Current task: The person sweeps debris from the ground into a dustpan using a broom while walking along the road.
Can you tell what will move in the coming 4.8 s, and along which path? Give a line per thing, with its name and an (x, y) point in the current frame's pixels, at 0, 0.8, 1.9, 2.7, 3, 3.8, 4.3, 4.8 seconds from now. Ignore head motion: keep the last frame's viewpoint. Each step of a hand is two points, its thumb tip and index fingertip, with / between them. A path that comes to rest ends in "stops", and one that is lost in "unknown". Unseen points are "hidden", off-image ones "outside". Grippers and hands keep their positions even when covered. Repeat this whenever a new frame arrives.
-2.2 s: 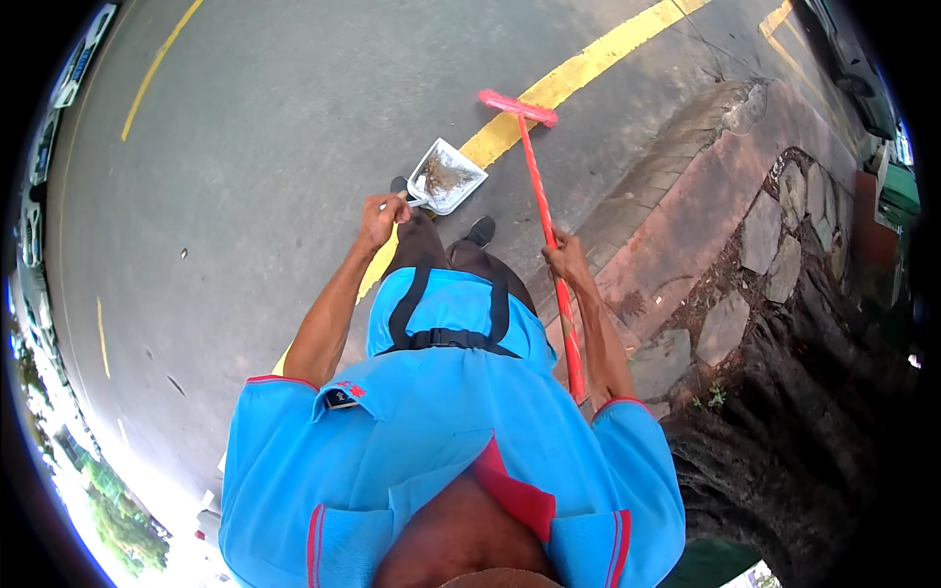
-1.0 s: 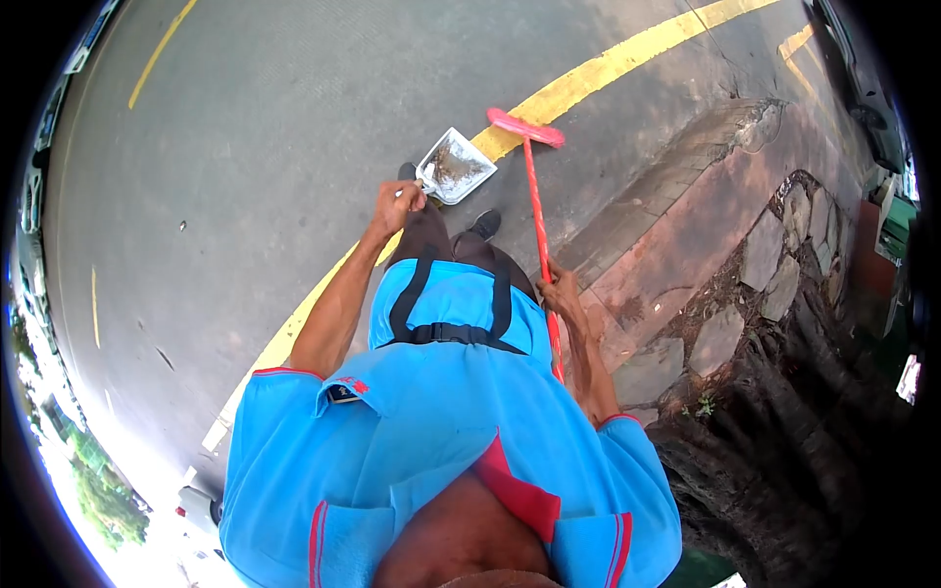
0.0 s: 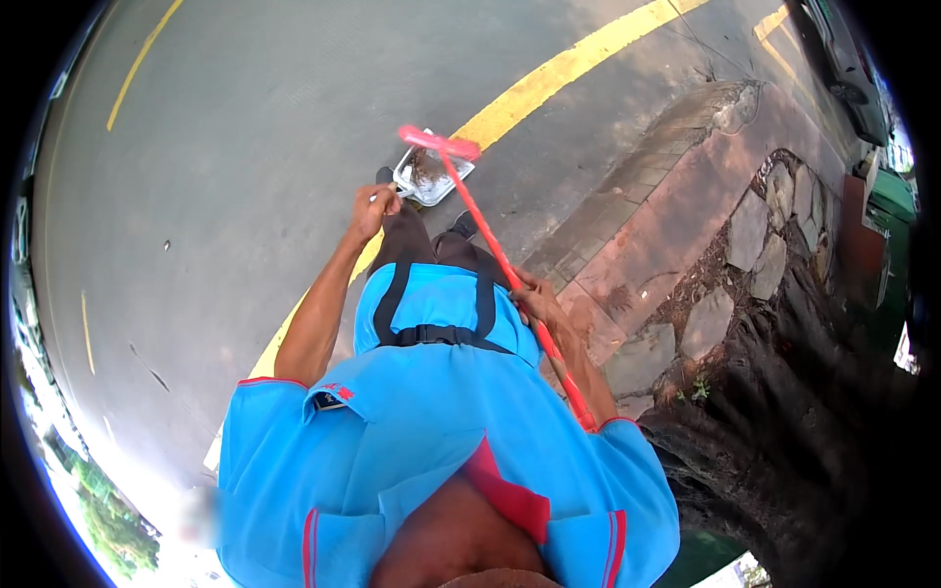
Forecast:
red broom: (482, 223) (491, 220) (437, 89) (416, 85) (409, 106) (401, 110) (417, 103) (398, 138)
white long-handled dustpan: (429, 173) (418, 171) (325, 115) (289, 118) (286, 124) stops
left hand: (392, 187)/(396, 206) (396, 191)/(399, 210) (294, 127)/(305, 141) (296, 132)/(308, 146) (290, 135)/(304, 146) (293, 137)/(306, 150) stops
right hand: (514, 295)/(512, 269) (518, 301)/(521, 275) (447, 123)/(455, 107) (433, 122)/(439, 105) (446, 148)/(446, 129) (422, 145)/(427, 129) (451, 139)/(452, 123) (436, 173)/(436, 155)

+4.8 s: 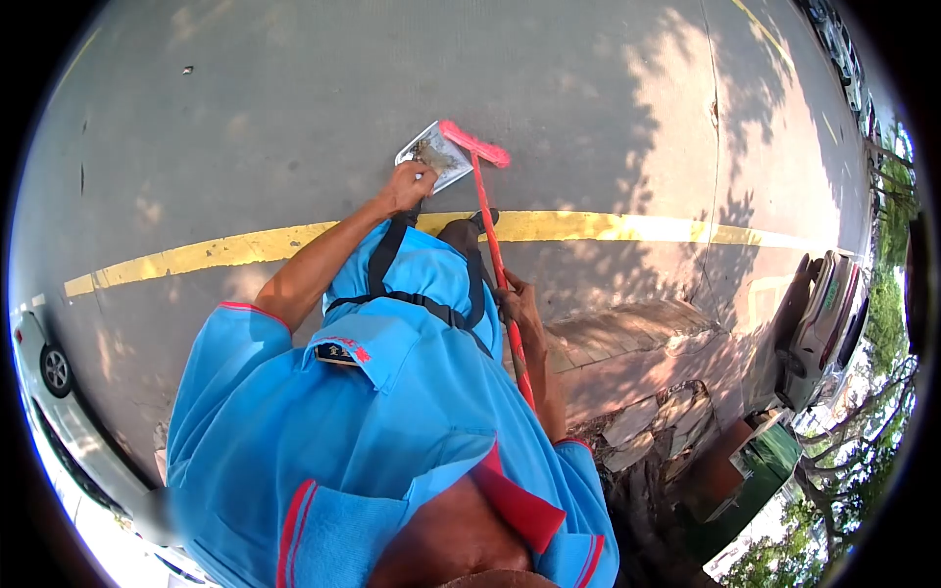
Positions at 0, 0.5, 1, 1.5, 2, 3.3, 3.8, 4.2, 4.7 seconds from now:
red broom: (490, 235) (538, 226) (475, 241) (515, 197) (471, 232) (487, 177) (463, 221) (471, 180) (463, 228)
white long-handled dustpan: (434, 157) (435, 159) (428, 159) (411, 157) (399, 154) (372, 156) stops
left hand: (437, 174)/(430, 190) (434, 175)/(427, 192) (437, 177)/(433, 189) (397, 170)/(399, 178) (381, 165)/(381, 176) (347, 175)/(353, 190) stops
right hand: (497, 291)/(502, 271) (530, 259)/(531, 251) (493, 305)/(494, 280) (511, 231)/(512, 219) (495, 293)/(498, 270) (489, 218)/(490, 197) (496, 288)/(496, 261) (475, 224)/(474, 200) (500, 295)/(497, 269)

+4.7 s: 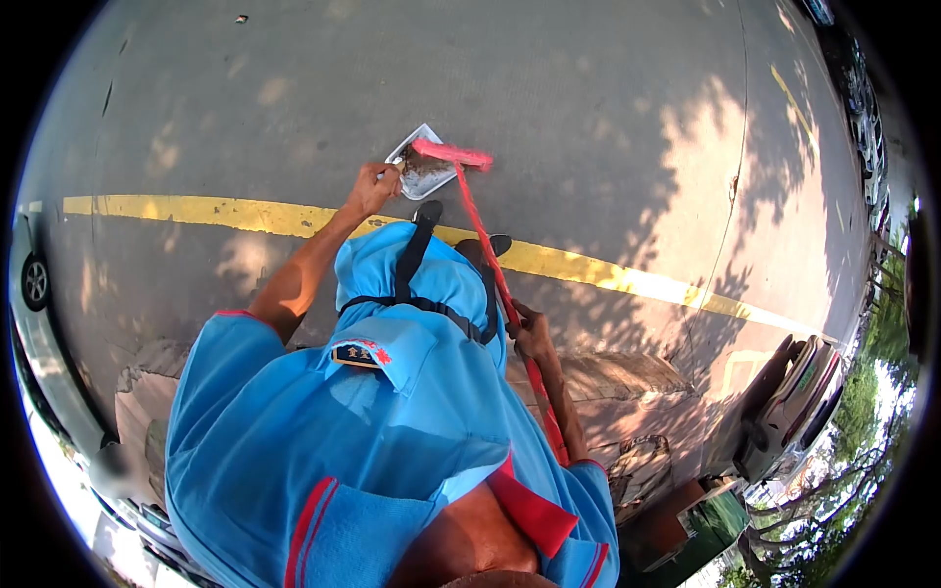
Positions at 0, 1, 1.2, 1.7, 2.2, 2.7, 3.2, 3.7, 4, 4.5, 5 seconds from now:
red broom: (490, 254) (511, 209) (523, 192) (491, 253) (504, 213) (502, 234) (491, 239) (506, 211) (486, 212) (488, 230) (477, 235)
white long-handled dustpan: (422, 165) (424, 160) (427, 161) (423, 164) (426, 163) (424, 164) (422, 165) (413, 169) (392, 175) stops
left hand: (395, 173)/(396, 190) (396, 170)/(396, 189) (396, 170)/(394, 189) (397, 170)/(396, 189) (395, 176)/(396, 191) (399, 173)/(397, 191) (395, 177)/(395, 193) (381, 178)/(382, 196) (357, 190)/(361, 208) (361, 189)/(366, 206) (357, 196)/(364, 211)
right hand: (511, 325)/(513, 300) (515, 258)/(519, 235) (516, 231)/(522, 210) (507, 307)/(507, 284) (500, 256)/(503, 232) (509, 293)/(514, 267) (494, 293)/(500, 270) (511, 263)/(514, 237) (491, 249)/(489, 231) (506, 288)/(504, 262) (485, 281)/(486, 259)

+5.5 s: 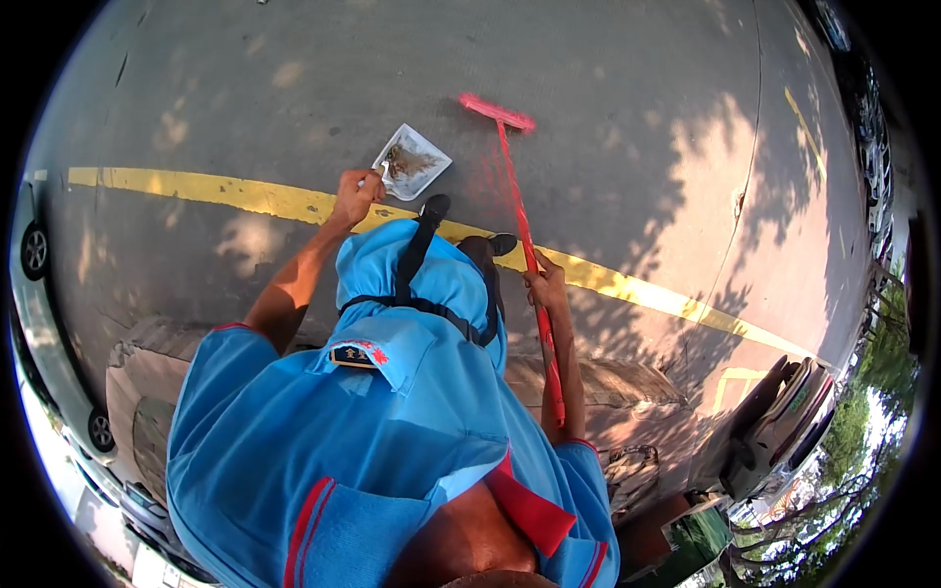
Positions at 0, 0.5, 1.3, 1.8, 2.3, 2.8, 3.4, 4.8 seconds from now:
red broom: (522, 220) (478, 240) (494, 226) (508, 224) (497, 207) (547, 161) (487, 195) (486, 140)
white long-handled dustpan: (410, 163) (407, 163) (405, 164) (411, 161) (414, 163) (412, 164) (396, 179) (347, 143)
left hand: (374, 175)/(379, 192) (374, 181)/(375, 199) (378, 183)/(383, 200) (381, 171)/(385, 188) (383, 167)/(387, 185) (379, 163)/(390, 175) (385, 175)/(395, 189) (363, 161)/(368, 166)
right hand: (527, 274)/(531, 249) (491, 291)/(491, 265) (500, 275)/(499, 251) (517, 283)/(519, 257) (530, 270)/(527, 248) (572, 213)/(562, 194) (549, 254)/(537, 233) (513, 192)/(514, 171)

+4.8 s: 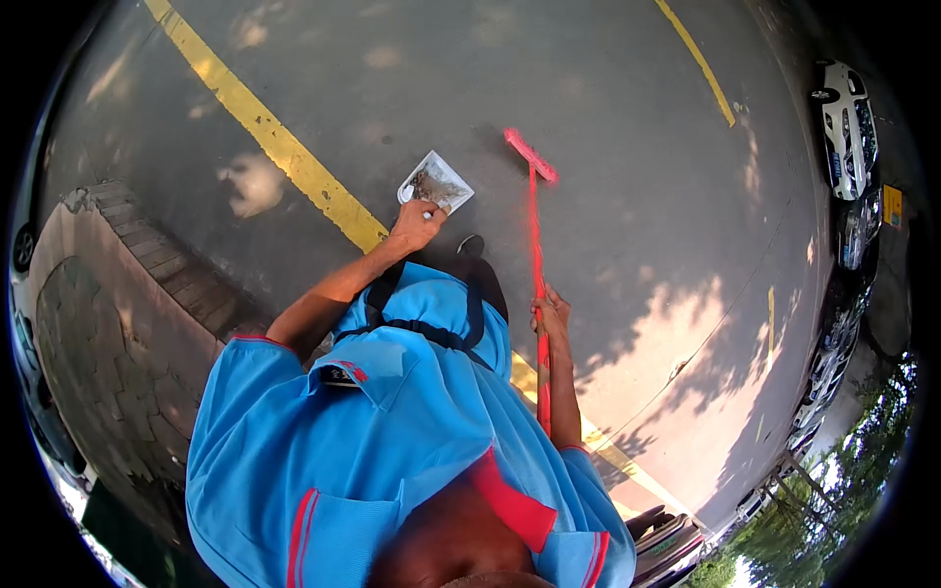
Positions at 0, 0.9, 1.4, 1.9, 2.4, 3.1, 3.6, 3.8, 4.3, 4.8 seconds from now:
red broom: (535, 247) (539, 241) (548, 212) (552, 233) (553, 220) (561, 157) (523, 236) (533, 241) (541, 214) (539, 232)
white long-handled dustpan: (437, 185) (479, 191) (473, 186) stops
right hand: (535, 300)/(541, 282) (570, 316)/(566, 292) (555, 267)/(555, 246) (581, 305)/(576, 277) (560, 276)/(560, 256) (561, 187)/(555, 176) (555, 296)/(552, 273) (571, 309)/(565, 286) (555, 274)/(554, 250) (570, 297)/(565, 270)

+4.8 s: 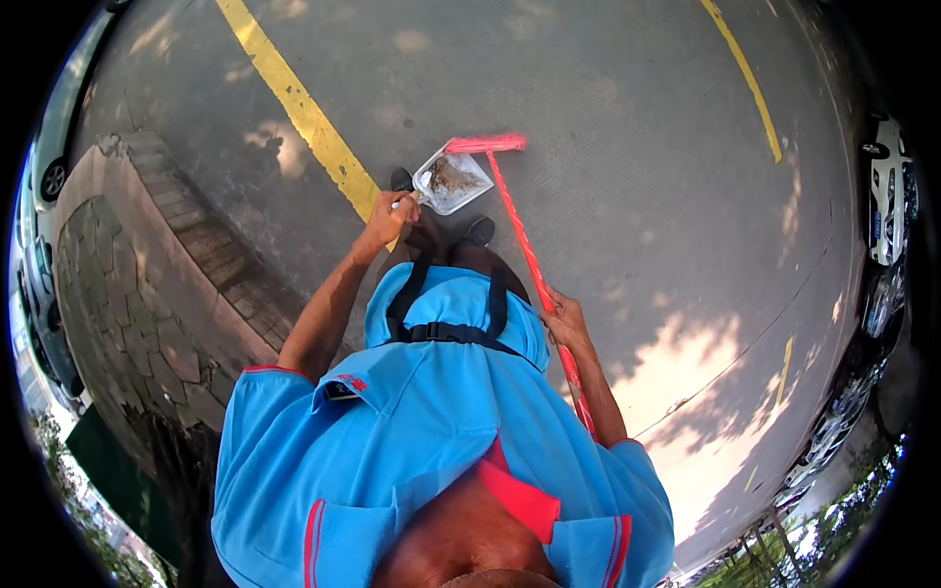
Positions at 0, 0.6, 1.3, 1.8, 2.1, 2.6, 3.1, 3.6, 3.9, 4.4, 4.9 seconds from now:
red broom: (523, 240) (515, 255) (510, 228) (473, 202) (457, 181) (454, 97) (420, 161) (513, 105) (445, 128) (441, 93) (421, 137)
white long-handled dustpan: (450, 179) (438, 179) (425, 181) (395, 147) (351, 123) (323, 119) (307, 119) stops
left hand: (411, 200)/(415, 216) (412, 197)/(415, 214) (410, 200)/(413, 215) (381, 162)/(383, 181) (343, 137)/(348, 159) (308, 129)/(316, 149) stops
right hand: (543, 315)/(546, 284) (548, 339)/(545, 310) (533, 300)/(534, 278) (515, 289)/(512, 266) (502, 236)/(493, 211) (460, 130)/(466, 115) (469, 215)/(464, 190) (512, 128)/(513, 120) (484, 184)/(480, 163) (471, 152)/(473, 129) (479, 191)/(474, 171)

